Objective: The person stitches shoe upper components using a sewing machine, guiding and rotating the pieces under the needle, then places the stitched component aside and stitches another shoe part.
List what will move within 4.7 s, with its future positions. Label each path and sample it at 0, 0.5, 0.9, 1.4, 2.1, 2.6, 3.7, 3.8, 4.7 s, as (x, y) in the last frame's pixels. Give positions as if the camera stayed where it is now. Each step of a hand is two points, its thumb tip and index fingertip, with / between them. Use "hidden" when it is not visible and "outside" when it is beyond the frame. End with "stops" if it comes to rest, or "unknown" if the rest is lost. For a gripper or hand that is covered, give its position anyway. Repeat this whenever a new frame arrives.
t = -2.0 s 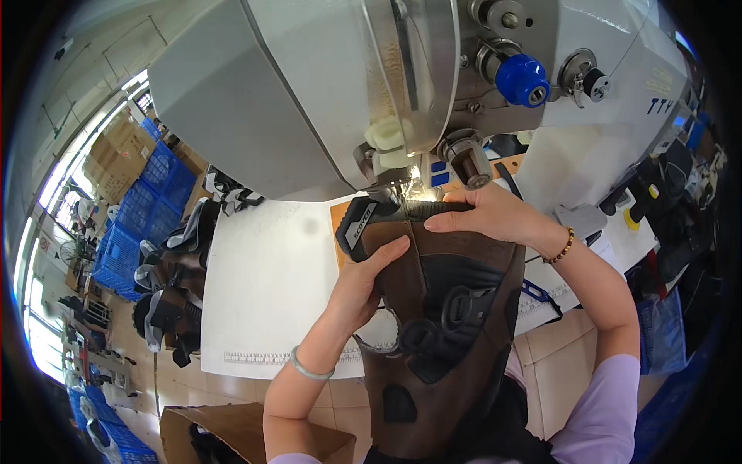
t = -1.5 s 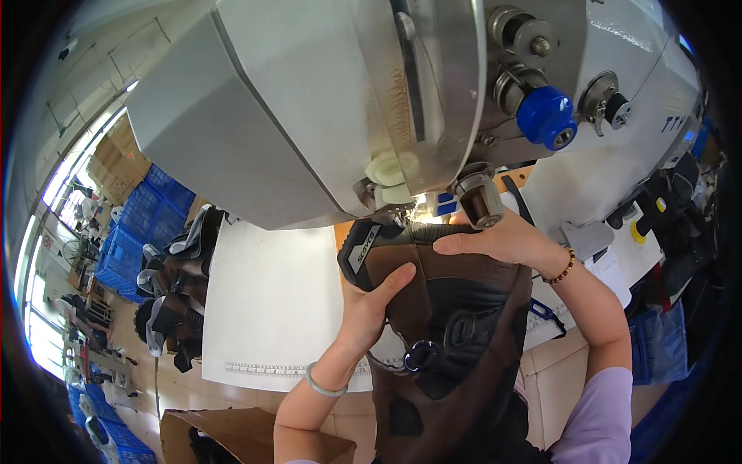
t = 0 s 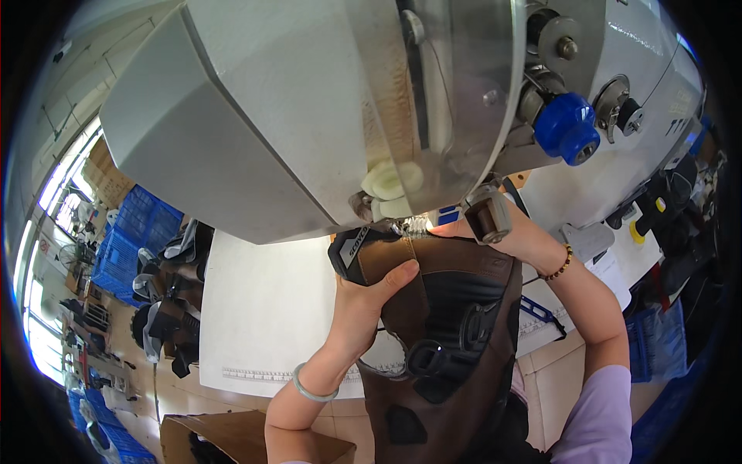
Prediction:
brown and black leather boot upper: (438, 346) (430, 344) (425, 345) (406, 339) (346, 322) (333, 317) (356, 328) (355, 322) (345, 316)
left hand: (414, 267)/(398, 249) (407, 259)/(395, 241) (411, 269)/(407, 252) (404, 261)/(406, 247) (375, 251)/(381, 245) (376, 229)/(375, 214) (416, 327)/(406, 293) (420, 313)/(403, 268) (412, 308)/(407, 266)
right hand: (446, 227)/(465, 237) (446, 224)/(460, 235) (445, 222)/(457, 237) (442, 222)/(453, 243) (432, 247)/(422, 269) (434, 243)/(420, 270) (411, 368)/(409, 346) (417, 364)/(416, 338) (420, 351)/(412, 317)

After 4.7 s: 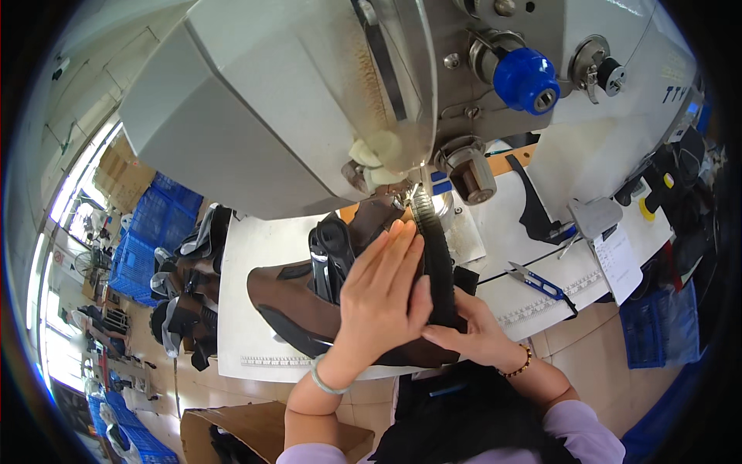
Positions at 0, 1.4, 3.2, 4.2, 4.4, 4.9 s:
left hand: (419, 281)/(412, 238) (408, 265)/(416, 233) (378, 366)/(407, 338) (429, 292)/(414, 237) (439, 289)/(420, 236) (442, 294)/(421, 239)
right hand: (429, 324)/(420, 290) (444, 306)/(435, 293) (451, 368)/(438, 356) (428, 295)/(425, 296) (435, 292)/(430, 289) (437, 302)/(429, 296)

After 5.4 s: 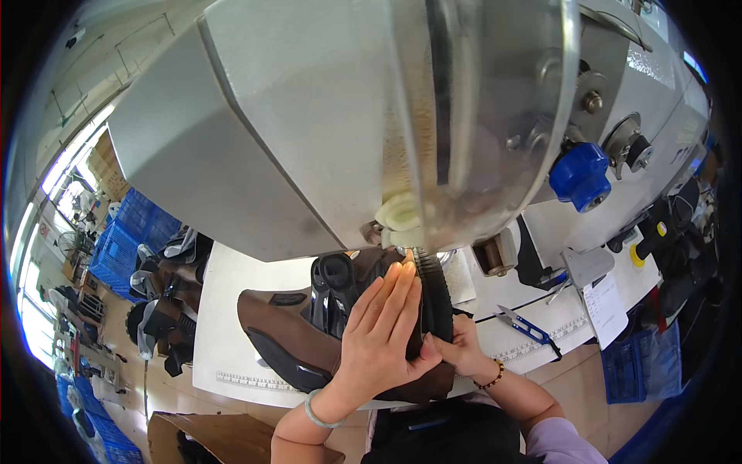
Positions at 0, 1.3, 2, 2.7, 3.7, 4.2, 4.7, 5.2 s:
left hand: (431, 334)/(414, 279) (427, 323)/(415, 276) (423, 320)/(409, 278) (423, 318)/(414, 274) (418, 313)/(414, 279) (416, 313)/(418, 279) (434, 322)/(406, 272) (442, 363)/(414, 290)
right hand: (422, 339)/(417, 333) (427, 328)/(417, 303) (422, 317)/(414, 289) (422, 317)/(413, 297) (426, 343)/(414, 316) (427, 344)/(415, 319) (425, 333)/(414, 303) (430, 330)/(420, 296)

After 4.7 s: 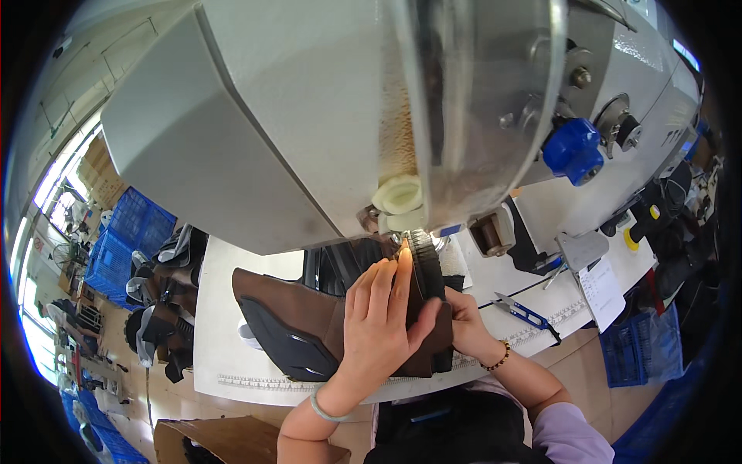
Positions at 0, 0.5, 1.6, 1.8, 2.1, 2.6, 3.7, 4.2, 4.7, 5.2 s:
left hand: (433, 310)/(403, 260) (443, 351)/(412, 278) (434, 336)/(409, 270) (431, 335)/(415, 276) (432, 333)/(414, 273) (433, 328)/(413, 266) (384, 367)/(401, 314) (416, 327)/(409, 272) (428, 322)/(413, 266) (430, 321)/(415, 267)
right hand: (424, 322)/(412, 292) (429, 318)/(418, 285) (426, 313)/(417, 295) (428, 312)/(419, 295) (430, 313)/(420, 289) (430, 310)/(419, 284) (442, 357)/(439, 354) (423, 328)/(406, 297) (421, 334)/(408, 309) (426, 341)/(423, 328)

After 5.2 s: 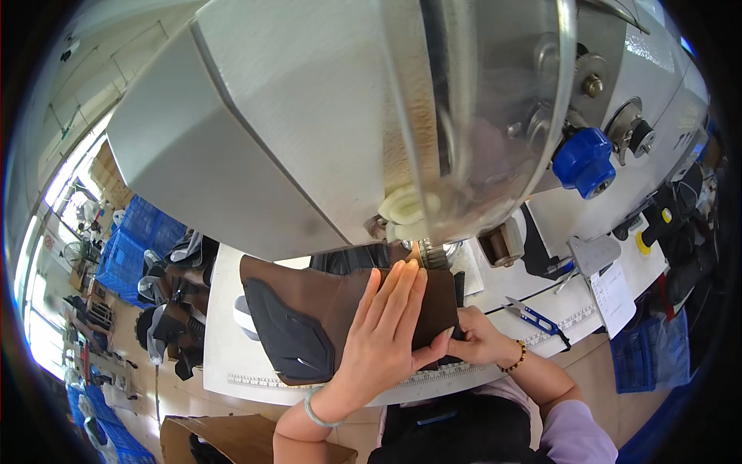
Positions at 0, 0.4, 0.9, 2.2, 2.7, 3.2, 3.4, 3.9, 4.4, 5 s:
brown and black leather boot upper: (348, 311) (347, 304) (342, 307) (348, 277) (347, 278) (357, 273) (367, 271) (375, 274) (374, 273) (368, 271)
left hand: (436, 327)/(421, 274) (431, 317)/(424, 269) (440, 311)/(431, 267) (405, 303)/(416, 271) (402, 292)/(413, 270) (391, 284)/(407, 269) (387, 279)/(403, 266) (384, 275)/(398, 264) (379, 268)/(394, 257) (370, 275)/(395, 254)
right hand: (432, 346)/(430, 334) (426, 335)/(424, 319) (428, 331)/(426, 318) (391, 340)/(389, 313) (451, 317)/(436, 299) (459, 233)/(448, 221) (464, 235)/(450, 229) (464, 245)/(452, 246) (464, 244)/(456, 241) (463, 237)/(456, 231)

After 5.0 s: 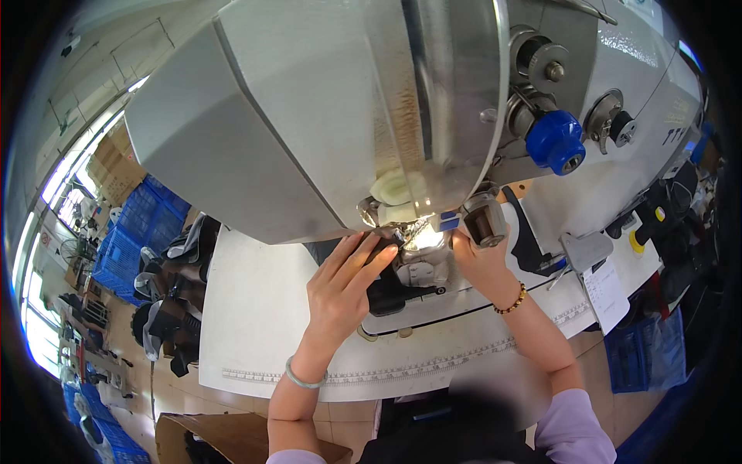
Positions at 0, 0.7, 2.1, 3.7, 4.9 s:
brown and black leather boot upper: (362, 264) (337, 275) (337, 301) (329, 304) (328, 291)
left hand: (364, 268)/(388, 247) (371, 296)/(398, 253) (388, 290)/(387, 258) (402, 287)/(397, 268) (387, 291)/(375, 248)
right hand: (456, 232)/(448, 226) (434, 210)/(433, 210) (403, 286)/(402, 283) (405, 339)/(404, 323) (396, 316)/(399, 304)

